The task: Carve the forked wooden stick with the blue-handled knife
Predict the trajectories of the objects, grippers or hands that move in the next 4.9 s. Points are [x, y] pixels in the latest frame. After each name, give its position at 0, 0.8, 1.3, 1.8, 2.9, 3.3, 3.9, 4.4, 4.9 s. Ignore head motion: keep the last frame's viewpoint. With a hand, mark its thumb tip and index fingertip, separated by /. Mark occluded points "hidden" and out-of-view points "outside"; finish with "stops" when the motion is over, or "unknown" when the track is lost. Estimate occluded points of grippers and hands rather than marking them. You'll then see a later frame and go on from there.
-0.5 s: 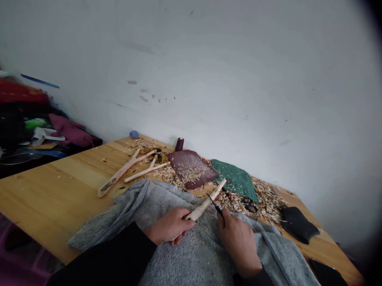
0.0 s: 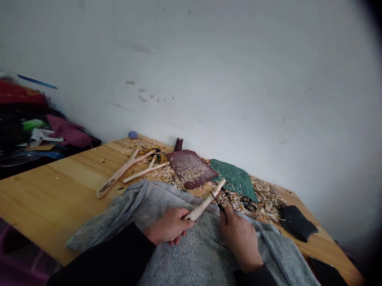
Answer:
blue-handled knife: [221, 207] [230, 206] [234, 206] [239, 205] [234, 205] [222, 209] [211, 214] [207, 218] [206, 218]
right hand: [224, 214]/[225, 217] [232, 211]/[232, 213] [236, 210]/[237, 212] [240, 209]/[241, 211] [235, 210]/[236, 212] [225, 214]/[225, 216] [215, 219]/[215, 223] [211, 222]/[212, 227] [211, 223]/[211, 228]

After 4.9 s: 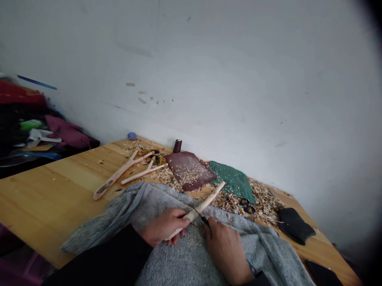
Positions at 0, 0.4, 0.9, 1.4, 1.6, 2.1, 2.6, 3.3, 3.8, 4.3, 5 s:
blue-handled knife: [204, 220] [204, 220] [205, 220] [205, 220] [204, 220] [209, 216] [203, 223] [204, 222] [199, 227] [222, 209] [213, 211]
left hand: [190, 222]/[188, 226] [190, 222]/[187, 226] [190, 222]/[188, 226] [190, 223]/[187, 226] [190, 222]/[187, 226] [190, 222]/[188, 226] [190, 222]/[187, 226] [190, 221]/[189, 226] [190, 221]/[187, 225] [189, 226]/[185, 227] [186, 232]/[185, 224]
right hand: [209, 225]/[208, 230] [209, 225]/[209, 230] [209, 225]/[209, 230] [209, 225]/[209, 230] [209, 226]/[209, 231] [210, 223]/[211, 227] [209, 229]/[207, 234] [208, 229]/[207, 233] [207, 233]/[203, 237] [225, 218]/[221, 214] [217, 219]/[213, 221]

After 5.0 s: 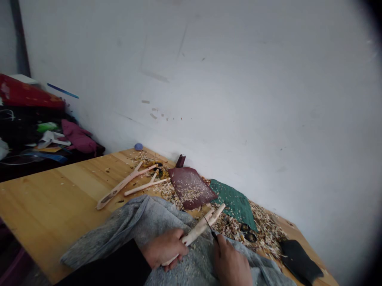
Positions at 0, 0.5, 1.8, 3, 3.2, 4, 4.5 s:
blue-handled knife: [214, 235] [210, 239] [210, 239] [204, 245] [215, 238] [196, 250] [199, 249]
right hand: [218, 245]/[213, 246] [213, 246]/[211, 250] [211, 246]/[211, 249] [209, 250]/[207, 256] [218, 245]/[216, 249] [202, 256]/[202, 260] [206, 254]/[204, 257]

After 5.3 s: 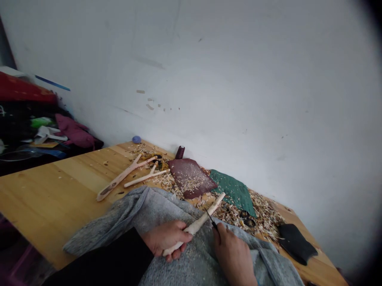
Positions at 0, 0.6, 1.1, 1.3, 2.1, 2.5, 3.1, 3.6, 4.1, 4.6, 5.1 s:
blue-handled knife: [214, 225] [199, 235] [201, 234] [211, 227] [199, 236] [199, 236] [199, 235] [200, 234] [202, 233] [204, 231] [206, 230]
right hand: [215, 232]/[214, 237] [206, 239]/[205, 242] [207, 238]/[206, 242] [213, 233]/[212, 237] [205, 239]/[204, 243] [206, 240]/[204, 244] [205, 239]/[205, 243] [206, 238]/[206, 242] [207, 237]/[207, 241] [209, 235]/[209, 240] [210, 235]/[210, 239]

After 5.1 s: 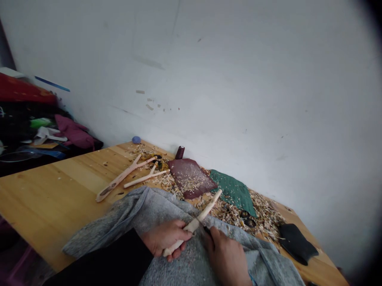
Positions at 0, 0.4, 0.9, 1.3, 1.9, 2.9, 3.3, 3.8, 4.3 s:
blue-handled knife: [207, 230] [199, 237] [198, 238] [199, 238] [203, 234] [205, 234] [201, 238] [204, 234] [205, 235]
right hand: [211, 235]/[210, 240] [204, 240]/[204, 245] [205, 240]/[204, 245] [205, 240]/[204, 245] [207, 238]/[207, 243] [210, 237]/[209, 243] [206, 240]/[205, 245] [209, 238]/[208, 244] [209, 238]/[209, 244]

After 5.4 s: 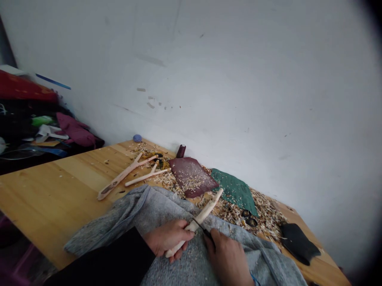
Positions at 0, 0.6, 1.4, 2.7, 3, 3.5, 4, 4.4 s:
blue-handled knife: [207, 234] [213, 229] [205, 235] [216, 226] [208, 234] [206, 236] [206, 236] [212, 230]
right hand: [210, 236]/[210, 242] [215, 233]/[215, 239] [209, 238]/[209, 244] [217, 232]/[217, 237] [213, 238]/[212, 243] [210, 239]/[209, 244] [210, 239]/[209, 245] [215, 235]/[214, 241]

